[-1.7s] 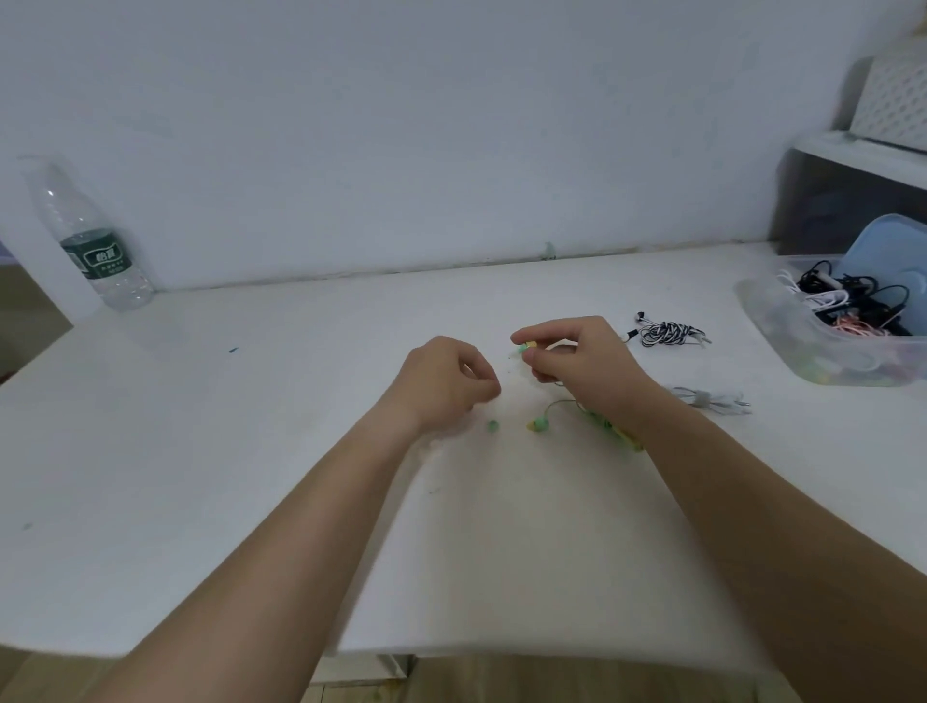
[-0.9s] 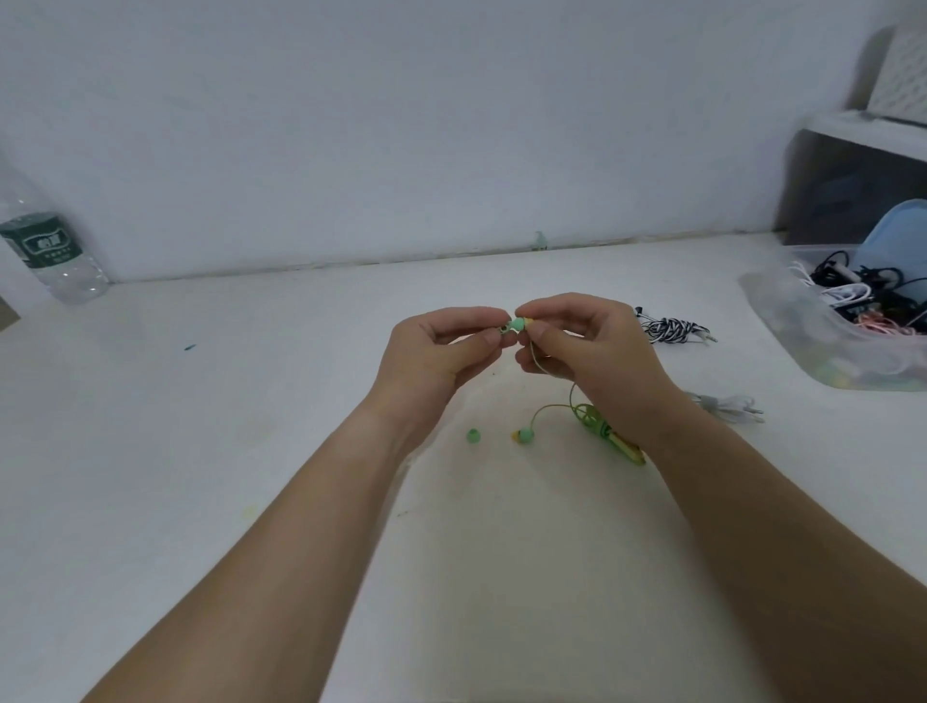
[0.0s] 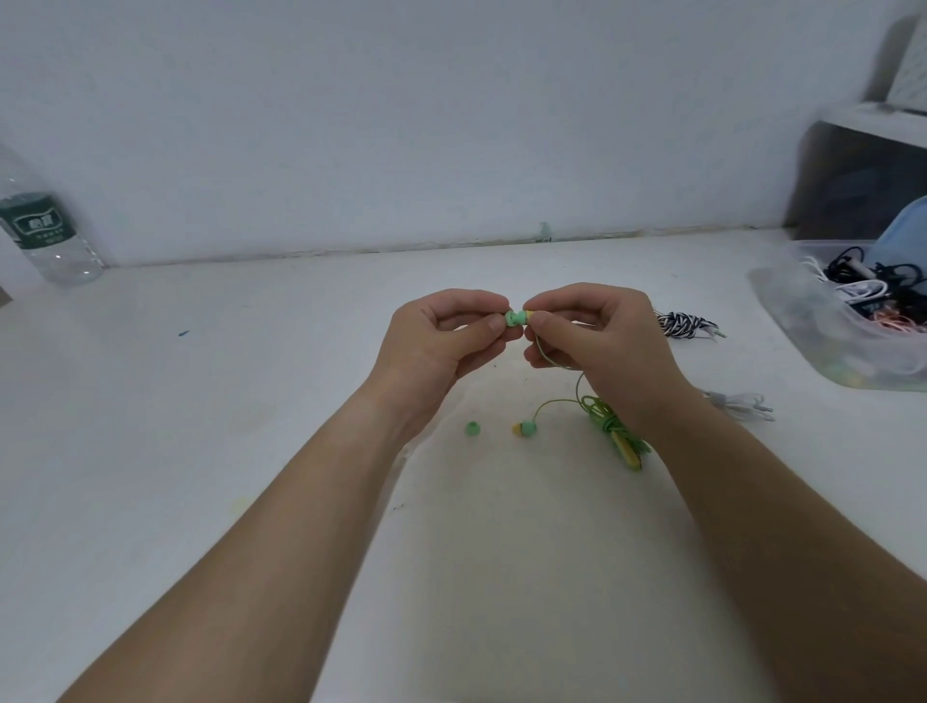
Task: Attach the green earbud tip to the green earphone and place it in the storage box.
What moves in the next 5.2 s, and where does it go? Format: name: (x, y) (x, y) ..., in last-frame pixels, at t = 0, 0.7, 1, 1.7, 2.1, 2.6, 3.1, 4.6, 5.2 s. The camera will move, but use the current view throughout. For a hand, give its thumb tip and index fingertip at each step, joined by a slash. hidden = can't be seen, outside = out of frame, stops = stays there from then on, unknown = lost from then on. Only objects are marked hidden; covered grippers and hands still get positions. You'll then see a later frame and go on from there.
green and yellow earphones: (603, 417) (608, 419) (608, 418) (607, 417) (608, 422) (616, 445) (598, 421) stops
green earbud tip: (511, 319) (515, 330) (517, 332) (517, 328) (527, 349) (531, 364) (536, 381) stops
green earbud tip: (472, 429) (472, 429) (472, 429) (472, 429) (472, 429) (479, 387) (486, 344) (515, 360) (515, 353)
left hand: (498, 324)/(505, 308) (506, 333)/(507, 315) (508, 336)/(511, 320) (506, 331)/(510, 317) (512, 377)/(495, 382) (479, 391)/(483, 384) (488, 362)/(485, 336) (508, 364)/(514, 346) (507, 360)/(515, 342)
right hand: (537, 319)/(528, 314) (538, 328)/(523, 321) (539, 332)/(525, 324) (538, 324)/(526, 319) (541, 343)/(535, 341) (519, 431)/(510, 403) (529, 356)/(519, 350) (535, 357)/(525, 349) (530, 351)/(527, 345)

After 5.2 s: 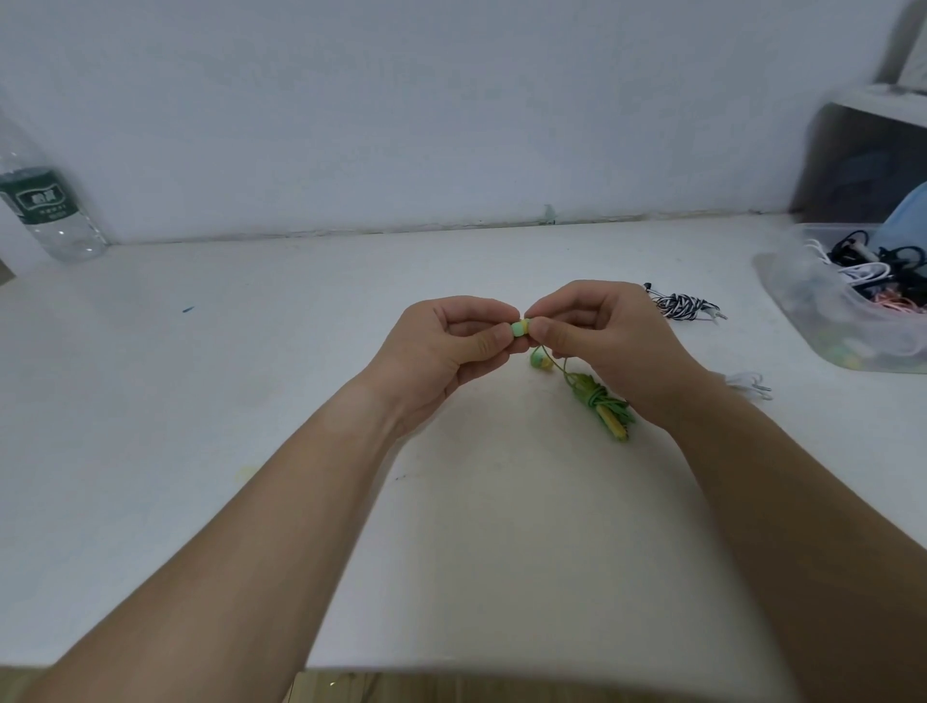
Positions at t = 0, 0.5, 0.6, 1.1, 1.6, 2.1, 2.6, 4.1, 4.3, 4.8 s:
green and yellow earphones: (595, 397) (595, 397) (595, 398) (590, 398) (588, 398) (588, 395) (667, 314) (863, 299) (871, 292) (859, 287)
green earbud tip: (517, 329) (518, 325) (519, 323) (522, 324) (515, 317) (530, 359) hidden hidden hidden hidden
left hand: (509, 336)/(518, 318) (509, 331)/(518, 315) (509, 328)/(518, 314) (510, 330)/(521, 315) (525, 327)/(522, 307) (520, 359)/(548, 353) (657, 306)/(651, 283) (875, 256)/(869, 260) (871, 268)/(869, 262) (853, 280)/(871, 263)
right hand: (532, 328)/(530, 321) (532, 326)/(530, 319) (534, 321)/(529, 315) (540, 324)/(531, 320) (535, 316)/(529, 311) (562, 402)/(582, 373) (661, 295)/(671, 281) (905, 262)/(865, 274) outside/(904, 251) (907, 282)/(861, 269)

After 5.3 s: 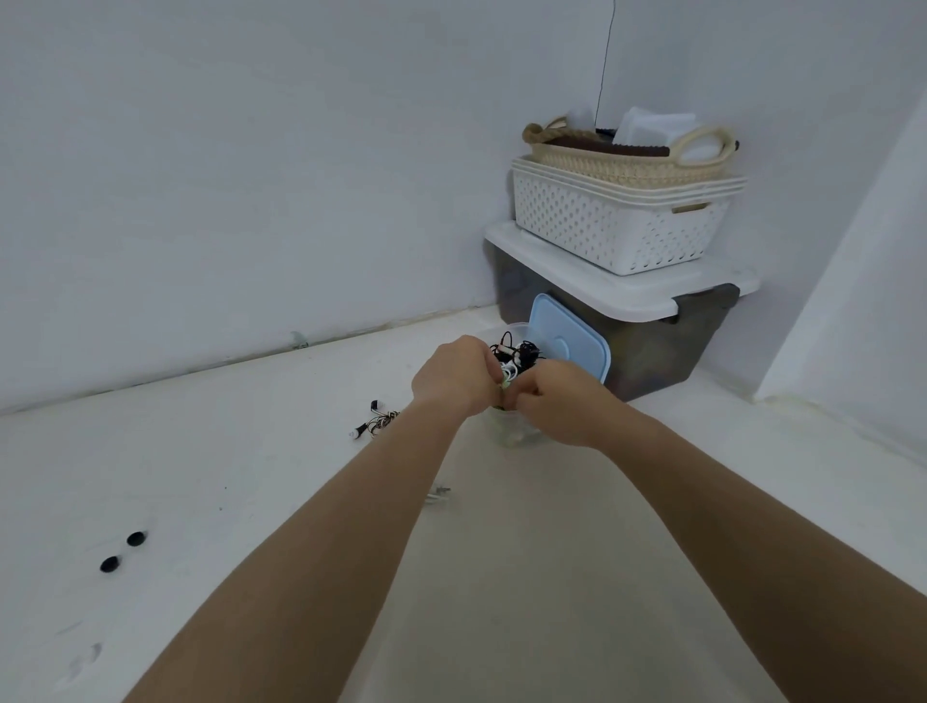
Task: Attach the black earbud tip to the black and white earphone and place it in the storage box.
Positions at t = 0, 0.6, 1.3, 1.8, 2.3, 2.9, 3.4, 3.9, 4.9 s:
black and white earphones: (380, 422) (395, 423) (311, 396) (230, 509) (218, 524) (235, 504) (230, 506) (225, 513) (226, 520)
black earbud tip: (109, 564) (109, 564) (109, 564) hidden hidden hidden (166, 473) (171, 479) (173, 484)
left hand: (499, 397)/(501, 379) (350, 432)/(363, 425) (163, 462)/(181, 451) (93, 571)/(101, 554) (88, 555)/(98, 564) (162, 470)/(160, 455) (150, 489)/(152, 470) (157, 492)/(157, 476) (160, 493)/(153, 484)
right hand: (516, 396)/(508, 416) (433, 411)/(396, 393) (307, 406)/(306, 397) (238, 519)/(206, 513) (195, 513)/(191, 525) (198, 459)/(186, 459) (203, 467)/(189, 458) (195, 474)/(181, 471) (191, 478)/(178, 477)

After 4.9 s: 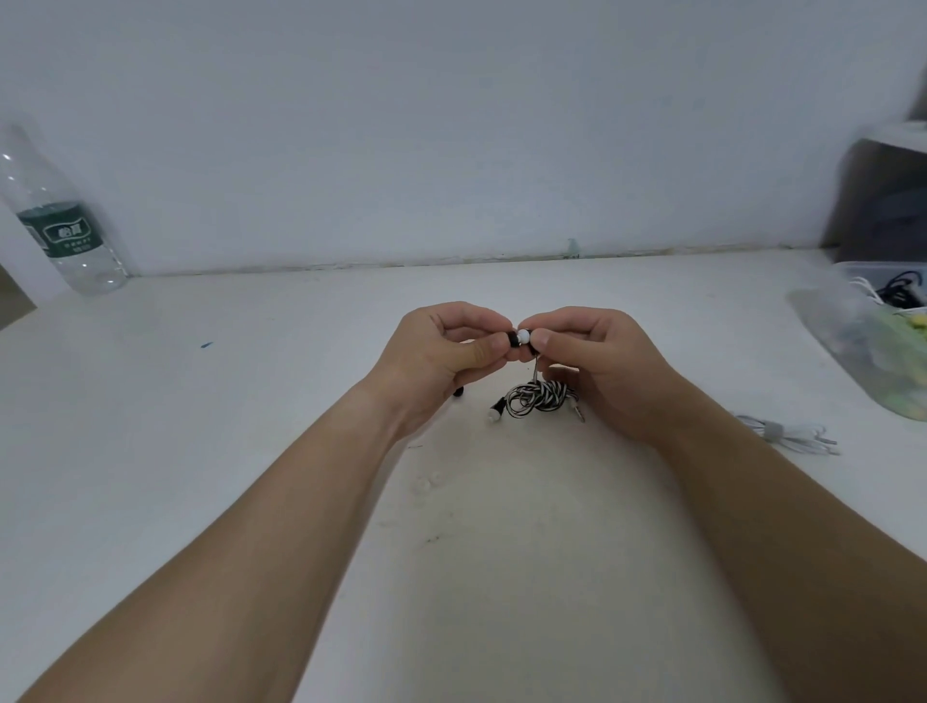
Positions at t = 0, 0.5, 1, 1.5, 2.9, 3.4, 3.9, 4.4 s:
black earbud tip: (513, 339) (509, 332) (510, 331) (511, 332) (508, 322) (507, 321) (511, 326) (512, 339)
left hand: (506, 343)/(507, 331) (500, 339)/(502, 326) (502, 336)/(508, 324) (501, 338)/(510, 326) (498, 326)/(505, 313) (499, 327)/(507, 312) (499, 335)/(507, 317) (508, 343)/(510, 328)
right hand: (534, 337)/(520, 333) (530, 332)/(525, 324) (536, 332)/(521, 321) (532, 330)/(525, 320) (536, 325)/(531, 313) (539, 324)/(528, 314) (537, 323)/(529, 318) (537, 337)/(522, 334)

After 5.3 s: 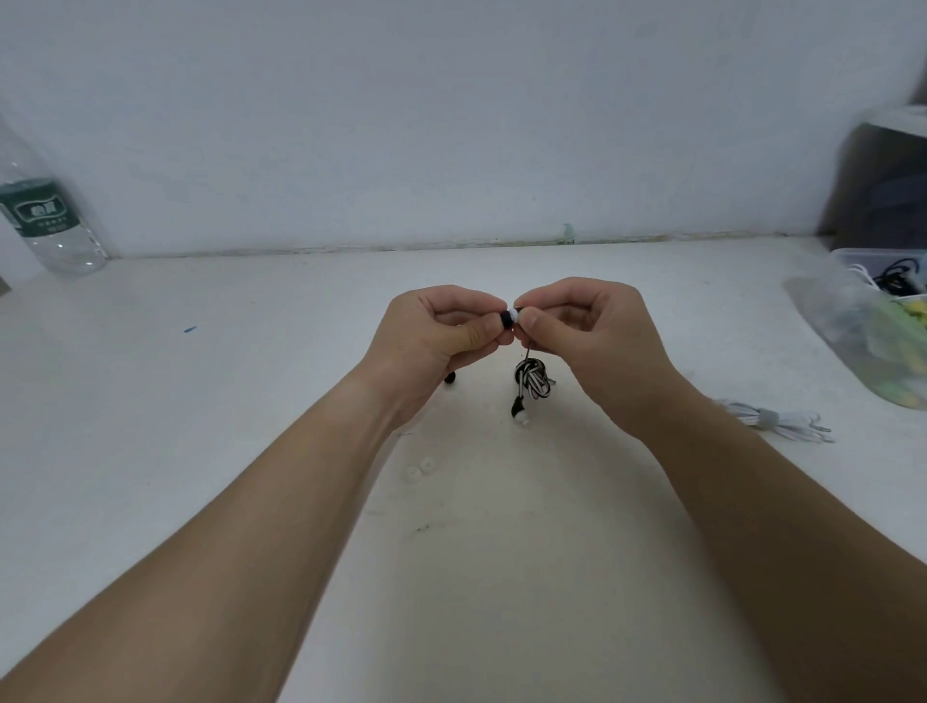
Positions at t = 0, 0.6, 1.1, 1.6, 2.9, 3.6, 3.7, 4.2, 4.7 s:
left hand: (495, 326)/(500, 314) (502, 312)/(504, 298) (503, 320)/(510, 305) (502, 325)/(509, 313) (498, 318)/(510, 304) (500, 318)/(506, 316) (506, 318)/(507, 320) (463, 299)/(470, 304) (460, 364)/(454, 366)
right hand: (524, 317)/(520, 310) (527, 304)/(525, 296) (534, 312)/(527, 300) (536, 317)/(525, 308) (526, 314)/(525, 303) (526, 319)/(522, 307) (525, 322)/(517, 312) (533, 316)/(528, 316) (504, 332)/(501, 342)

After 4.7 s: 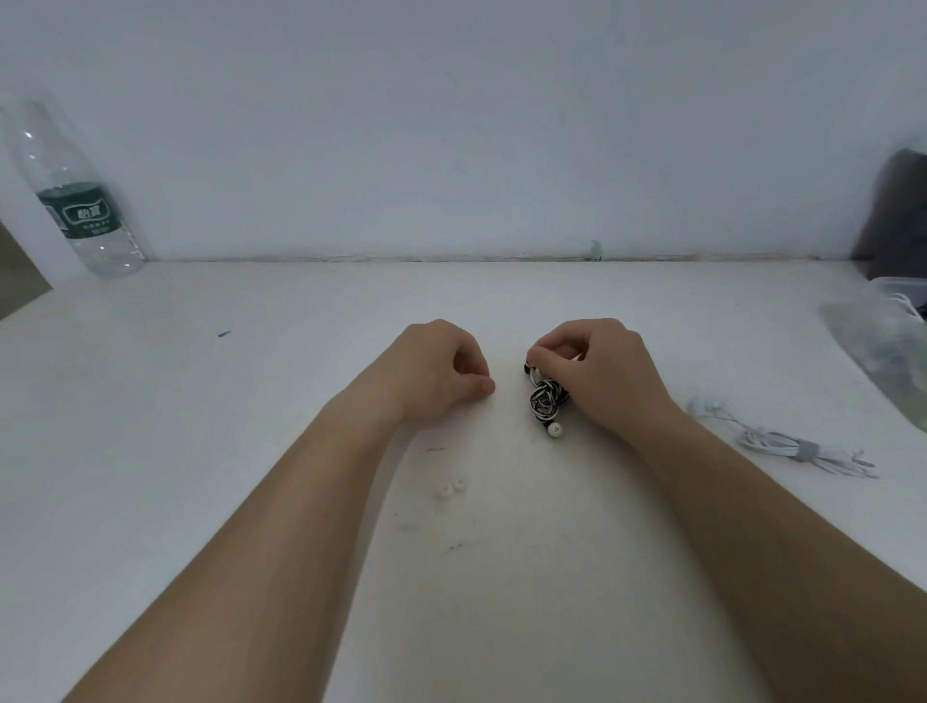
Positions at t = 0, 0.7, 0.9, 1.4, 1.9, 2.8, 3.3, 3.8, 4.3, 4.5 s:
black earbud tip: (533, 351) (514, 370) (514, 370) (517, 377) hidden hidden hidden hidden hidden hidden
black earbud tip: hidden hidden hidden (501, 345) (528, 350) (537, 356) (539, 355) (541, 348) stops
left hand: (490, 381)/(484, 382) (491, 340)/(485, 327) (488, 325)/(489, 325) (498, 345)/(505, 331) (514, 359)/(525, 335) (522, 363)/(526, 341) (524, 361)/(527, 344) (526, 352)/(528, 339) stops
right hand: (536, 350)/(532, 360) (530, 441)/(551, 421) (552, 406)/(547, 408) (571, 367)/(543, 363) (550, 357)/(559, 344) (560, 356)/(551, 341) (555, 357)/(549, 341) (556, 351)/(553, 338) stops

